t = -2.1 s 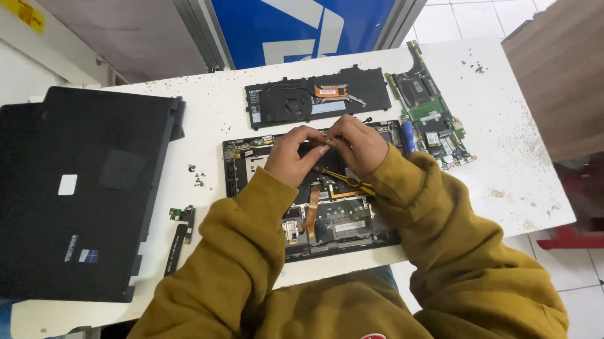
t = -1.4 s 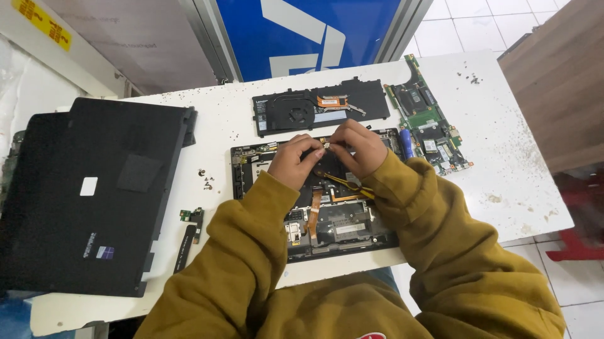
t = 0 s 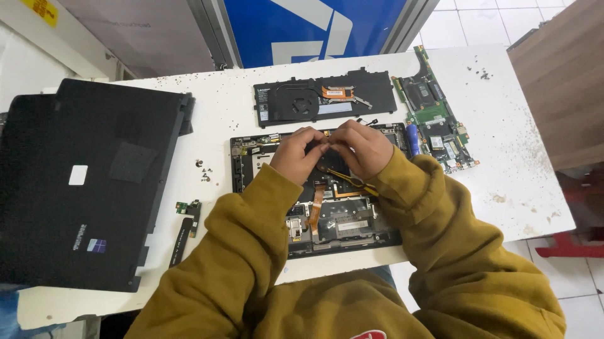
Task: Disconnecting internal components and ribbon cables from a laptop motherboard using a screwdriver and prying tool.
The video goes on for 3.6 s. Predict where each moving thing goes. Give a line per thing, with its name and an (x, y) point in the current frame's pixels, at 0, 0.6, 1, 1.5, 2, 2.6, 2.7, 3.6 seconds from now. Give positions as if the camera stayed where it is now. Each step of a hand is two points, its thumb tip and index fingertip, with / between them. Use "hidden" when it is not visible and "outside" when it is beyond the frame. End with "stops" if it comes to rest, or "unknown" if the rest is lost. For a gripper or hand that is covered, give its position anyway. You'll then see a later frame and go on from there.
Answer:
left hand: (324, 145)/(328, 144) (323, 145)/(328, 142) (323, 146)/(328, 141) (327, 147)/(328, 142) (323, 137)/(321, 133) stops
right hand: (332, 144)/(331, 140) (332, 146)/(332, 140) (333, 146)/(334, 135) (334, 142)/(335, 133) (384, 101)/(378, 96) (364, 129)/(368, 125) (366, 125)/(369, 123) (363, 123)/(365, 121)

